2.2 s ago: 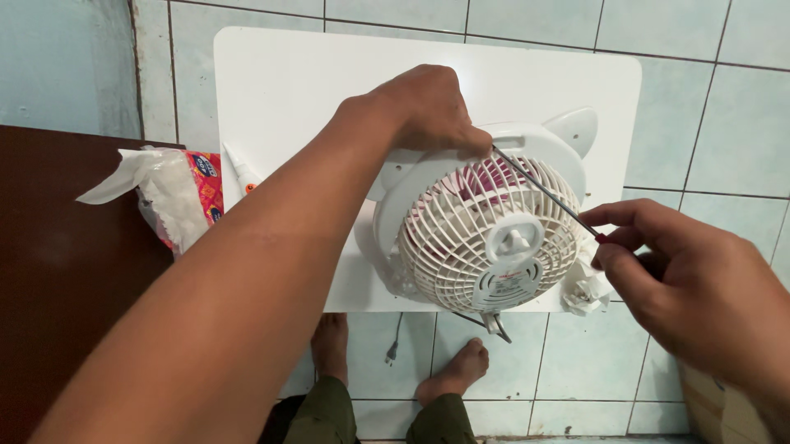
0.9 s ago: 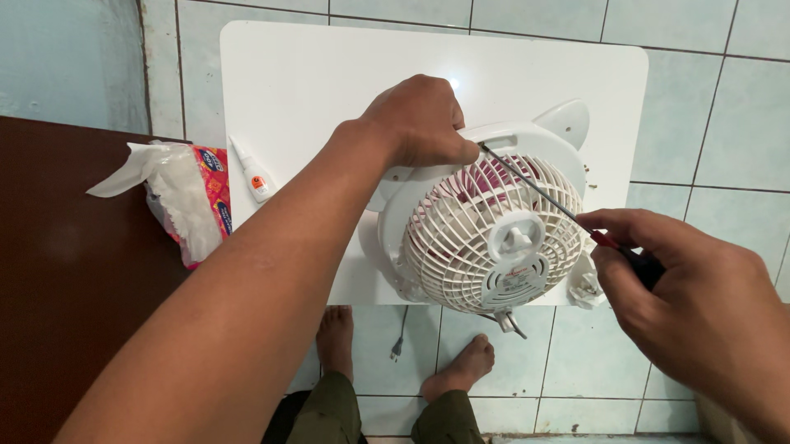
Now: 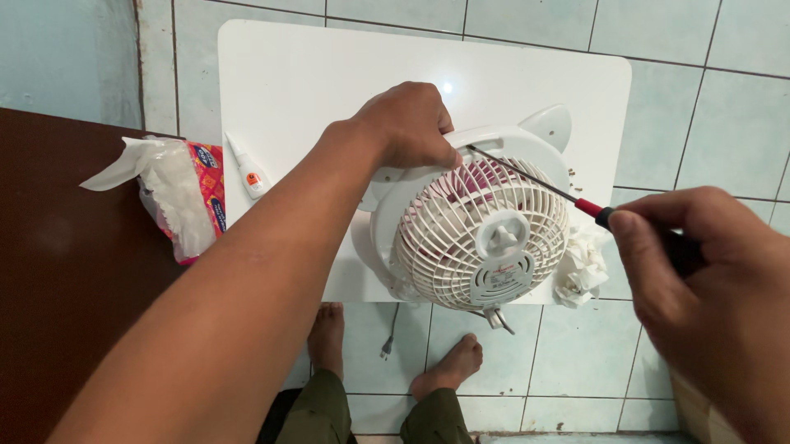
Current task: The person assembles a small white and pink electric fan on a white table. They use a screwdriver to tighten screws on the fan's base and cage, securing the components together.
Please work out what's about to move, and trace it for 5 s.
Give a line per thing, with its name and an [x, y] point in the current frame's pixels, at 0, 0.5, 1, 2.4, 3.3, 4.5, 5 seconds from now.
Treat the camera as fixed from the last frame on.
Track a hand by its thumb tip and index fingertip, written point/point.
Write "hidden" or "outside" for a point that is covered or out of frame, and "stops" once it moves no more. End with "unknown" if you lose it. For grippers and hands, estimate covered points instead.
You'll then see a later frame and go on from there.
black and red screwdriver: [585, 206] [574, 214] [556, 223] [543, 211] [545, 211] [553, 206] [567, 193]
small metal screw: [470, 148] [470, 152] [467, 153] [465, 150] [470, 152] [486, 153] hidden
left hand: [446, 167]/[439, 152] [444, 169]/[439, 156] [443, 170]/[433, 159] [439, 168]/[424, 159] [438, 171]/[425, 161] [447, 170]/[427, 159] [446, 172]/[432, 157]
right hand: [619, 229]/[629, 216] [622, 246]/[626, 222] [606, 274]/[639, 253] [575, 265]/[626, 237] [574, 261]/[620, 257] [564, 232]/[616, 226] [579, 231]/[638, 223]

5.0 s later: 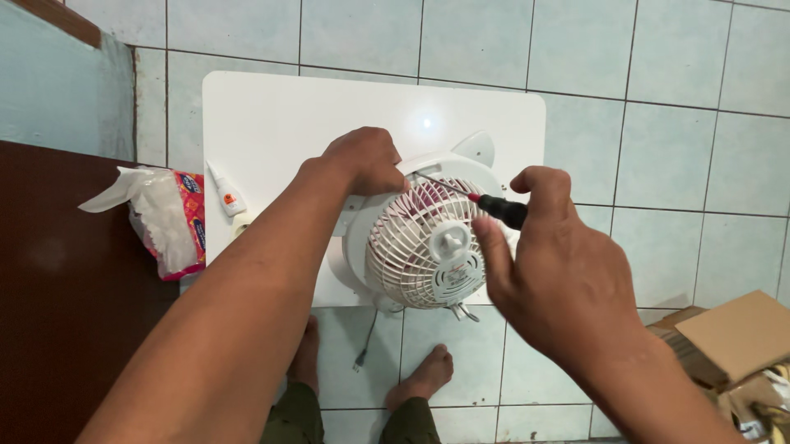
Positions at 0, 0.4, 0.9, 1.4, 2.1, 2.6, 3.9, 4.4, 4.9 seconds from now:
white and pink electric fan: [421, 232] [421, 233] [415, 228] [422, 225] [422, 226] [423, 225] [423, 226] [415, 223] [416, 214]
black and red screwdriver: [473, 197] [468, 193] [464, 177] [472, 179] [464, 212] [468, 223] [467, 239] [545, 317] [604, 257]
left hand: [401, 191]/[391, 179] [400, 192]/[390, 183] [399, 184]/[394, 170] [397, 182]/[391, 170] [394, 181]/[388, 174] [395, 182]/[385, 173] [396, 186]/[387, 175] [383, 182]/[381, 166] [381, 174]/[383, 161]
right hand: [483, 225]/[524, 216] [484, 215]/[518, 198] [469, 186]/[496, 170] [487, 175]/[523, 177] [473, 234]/[509, 239] [485, 245]/[515, 257] [486, 256]/[504, 292] [558, 350]/[566, 342] [624, 272]/[627, 265]

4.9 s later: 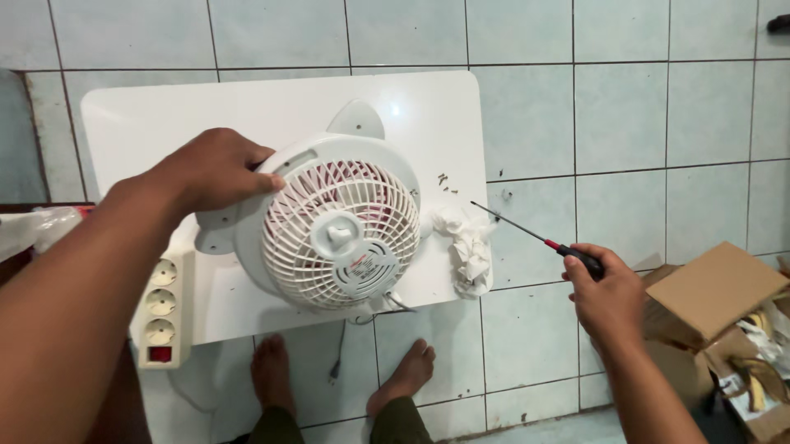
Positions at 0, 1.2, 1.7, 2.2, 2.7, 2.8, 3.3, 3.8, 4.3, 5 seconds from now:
black and red screwdriver: [548, 243] [533, 233] [543, 236] [522, 233] [476, 204] [472, 204] [465, 197] [461, 195] [441, 209] [432, 216]
small metal screw: [454, 191] [453, 199] [461, 198] [397, 155] [375, 139] [373, 142] [366, 136] stops
left hand: [276, 186]/[284, 169] [284, 177]/[290, 163] [287, 178]/[286, 164] [324, 165]/[276, 176] [317, 161]/[278, 172] stops
right hand: [569, 258]/[573, 249] [554, 245]/[557, 236] [564, 250]/[567, 241] [554, 266]/[559, 242] [500, 228]/[507, 212] [497, 226]/[503, 211] [489, 220]/[494, 206] [483, 216]/[487, 204] [455, 238]/[473, 220] [444, 240]/[463, 234]

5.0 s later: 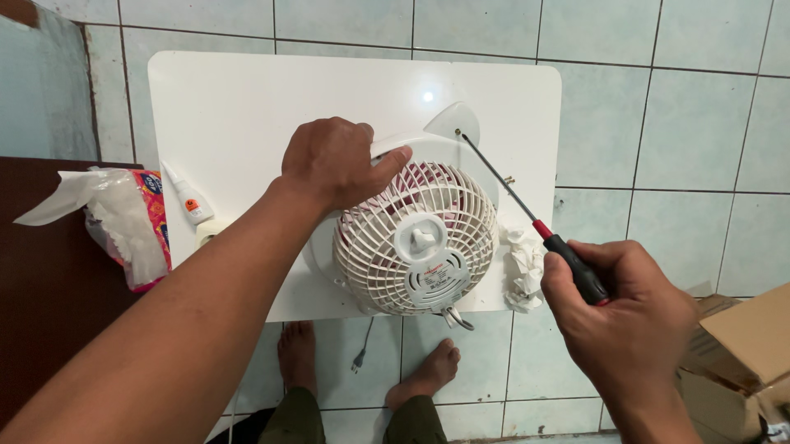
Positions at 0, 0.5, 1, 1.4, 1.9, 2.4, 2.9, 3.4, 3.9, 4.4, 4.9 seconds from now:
black and red screwdriver: [539, 227] [537, 222] [547, 218] [548, 202] [545, 205] [551, 198] [568, 203] [566, 205] [560, 207] [545, 201] [549, 183]
small metal screw: [459, 132] [458, 131] [458, 132] [457, 137] [457, 149] [443, 134] [456, 131] [454, 133] [453, 137] stops
right hand: [553, 255]/[573, 250] [554, 247]/[566, 246] [578, 232]/[566, 250] [567, 226]/[582, 214] [562, 229]/[575, 213] [573, 224]/[584, 205] [595, 226]/[602, 211] [591, 227]/[597, 212] [579, 230]/[590, 214] [568, 212]/[584, 214] [591, 206]/[626, 191]

